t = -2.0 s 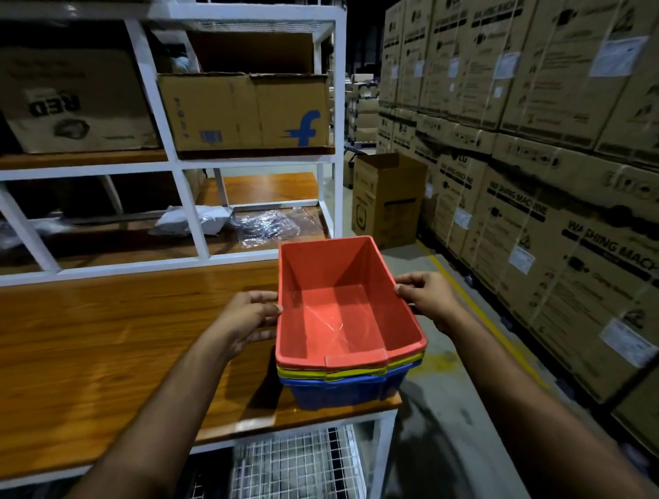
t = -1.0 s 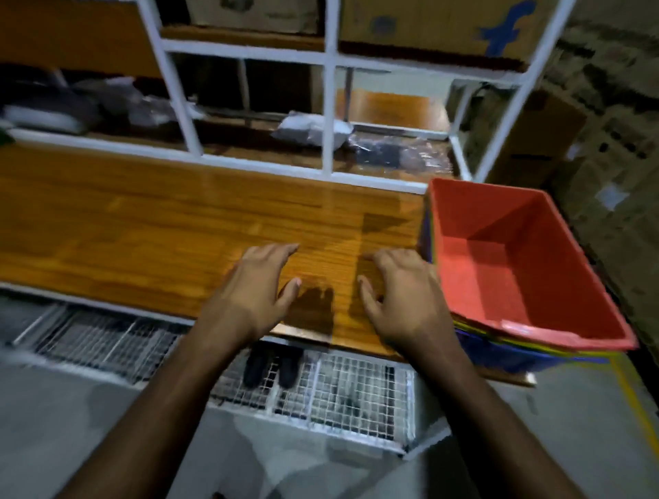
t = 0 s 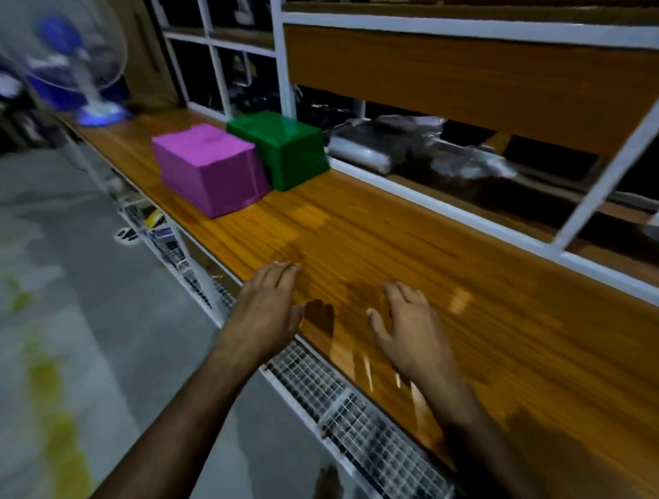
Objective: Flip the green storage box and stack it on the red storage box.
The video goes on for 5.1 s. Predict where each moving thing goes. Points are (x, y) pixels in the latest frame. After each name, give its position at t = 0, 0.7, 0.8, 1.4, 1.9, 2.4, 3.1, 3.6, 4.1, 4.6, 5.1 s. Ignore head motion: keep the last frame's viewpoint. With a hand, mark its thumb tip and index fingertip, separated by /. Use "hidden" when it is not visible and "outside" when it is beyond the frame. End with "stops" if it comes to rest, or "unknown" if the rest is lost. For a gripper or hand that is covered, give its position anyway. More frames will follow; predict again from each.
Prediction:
green plastic storage box: (280, 147) (280, 147) (280, 147) (305, 168) (345, 201) (350, 228) (356, 208) (365, 212) (363, 217) (369, 246) (368, 247)
left hand: (305, 301)/(298, 258) (250, 165)/(249, 146) (250, 162)/(250, 145) (264, 170)/(269, 152) (300, 170)/(297, 170) (303, 178)/(314, 173) (326, 137)/(335, 150) (315, 147)/(324, 136) (322, 154)/(329, 158) (305, 186)/(315, 175) (314, 177)/(326, 158)
right hand: (371, 307)/(380, 280) (275, 158)/(282, 142) (271, 154)/(276, 136) (291, 162)/(297, 142) (300, 193)/(320, 184) (332, 191)/(353, 188) (329, 147)/(340, 144) (352, 166)/(377, 159) (343, 162)/(356, 156) (368, 203)/(392, 203) (377, 210)/(388, 205)

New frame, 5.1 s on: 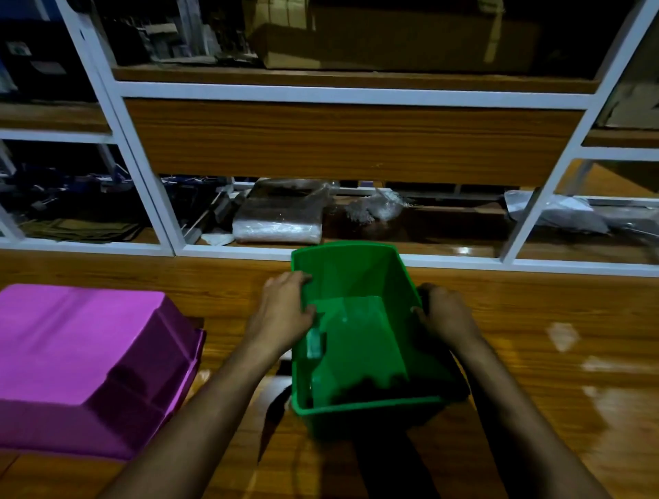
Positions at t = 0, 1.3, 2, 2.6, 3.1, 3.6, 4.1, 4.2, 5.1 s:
green plastic storage box: (366, 337) (348, 326) (346, 326) (345, 326) (372, 335) outside outside outside outside
left hand: (314, 305)/(311, 272) (288, 294)/(288, 292) (290, 295)/(291, 290) (282, 309)/(291, 293) (308, 299)/(321, 283) (558, 393)/(580, 381) outside outside outside
right hand: (414, 311)/(414, 296) (398, 310)/(409, 278) (400, 299)/(399, 293) (403, 305)/(393, 300) (447, 330)/(434, 312) outside unknown

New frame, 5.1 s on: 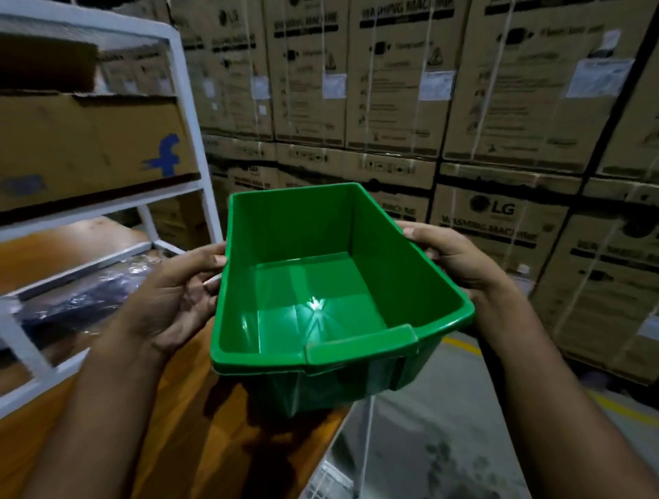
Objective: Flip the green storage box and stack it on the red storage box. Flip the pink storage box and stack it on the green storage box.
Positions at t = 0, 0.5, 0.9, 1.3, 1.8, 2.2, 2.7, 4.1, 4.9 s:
green plastic storage box: (327, 288) (316, 256) (323, 267) (324, 274) (317, 299) (318, 301) (328, 297) hidden hidden
left hand: (226, 269)/(253, 245) (250, 254)/(244, 238) (270, 265)/(250, 258) (269, 279)/(265, 268) (272, 322)/(258, 311) (274, 328)/(262, 317) (291, 328)/(290, 308) unknown
right hand: (403, 242)/(380, 233) (355, 211)/(332, 212) (354, 221)/(332, 223) (350, 230)/(332, 231) (346, 259)/(334, 260) (349, 260)/(339, 263) (359, 273)/(345, 259) unknown

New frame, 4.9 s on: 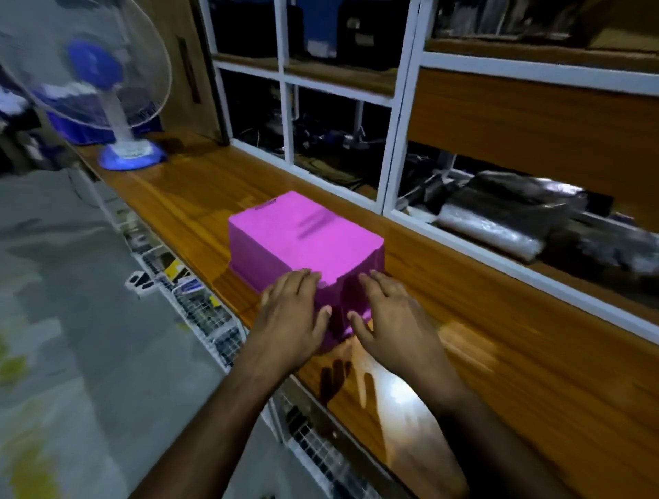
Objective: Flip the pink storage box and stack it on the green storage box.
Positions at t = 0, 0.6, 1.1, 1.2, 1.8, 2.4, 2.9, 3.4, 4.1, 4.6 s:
pink plastic storage box: (305, 257) (355, 265) (492, 345) (513, 362) (516, 371) (541, 346) (549, 355) (543, 358) (516, 349) (503, 347)
left hand: (327, 307)/(318, 274) (351, 275)/(349, 272) (461, 340)/(477, 333) (469, 347)/(492, 341) (472, 322)/(486, 313) (584, 312)/(541, 289) (527, 308)/(543, 276) (504, 326)/(513, 305) (526, 286)/(506, 290) (438, 302)/(445, 306)
right hand: (351, 311)/(363, 273) (378, 286)/(387, 274) (515, 381)/(524, 375) (525, 394)/(534, 392) (608, 401)/(598, 389) (595, 334)/(586, 309) (637, 370)/(657, 344) (608, 363)/(623, 329) (534, 336)/(538, 285) (603, 397)/(621, 374)

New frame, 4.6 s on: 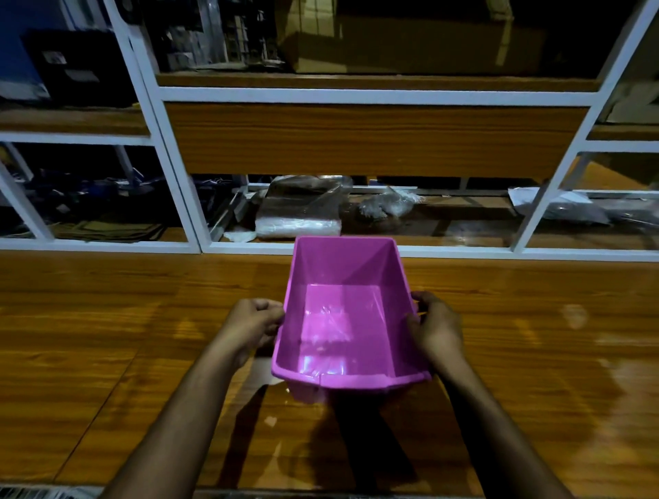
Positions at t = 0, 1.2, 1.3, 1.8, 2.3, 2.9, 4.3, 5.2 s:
pink plastic storage box: (347, 317) (386, 334) (412, 345) outside outside outside outside outside
left hand: (283, 314)/(290, 313) (322, 315)/(336, 299) (347, 317)/(361, 301) outside outside outside outside outside
right hand: (410, 315)/(411, 293) (454, 342)/(440, 326) (487, 360)/(479, 344) outside unknown

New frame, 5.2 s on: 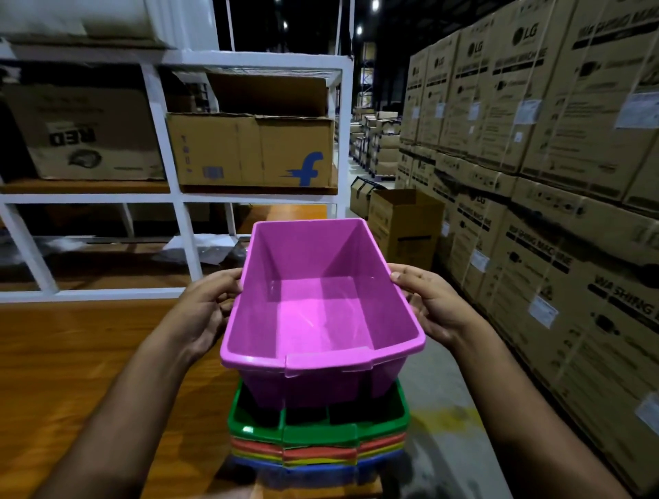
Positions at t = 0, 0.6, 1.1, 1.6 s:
pink plastic storage box: (319, 307) (319, 330) (319, 352) (319, 355)
left hand: (243, 290)/(262, 274) (244, 306)/(260, 300) (249, 343)/(264, 329) (248, 346)/(259, 335)
right hand: (392, 280)/(376, 270) (392, 303)/(378, 294) (388, 339)/(380, 334) (387, 341)/(381, 337)

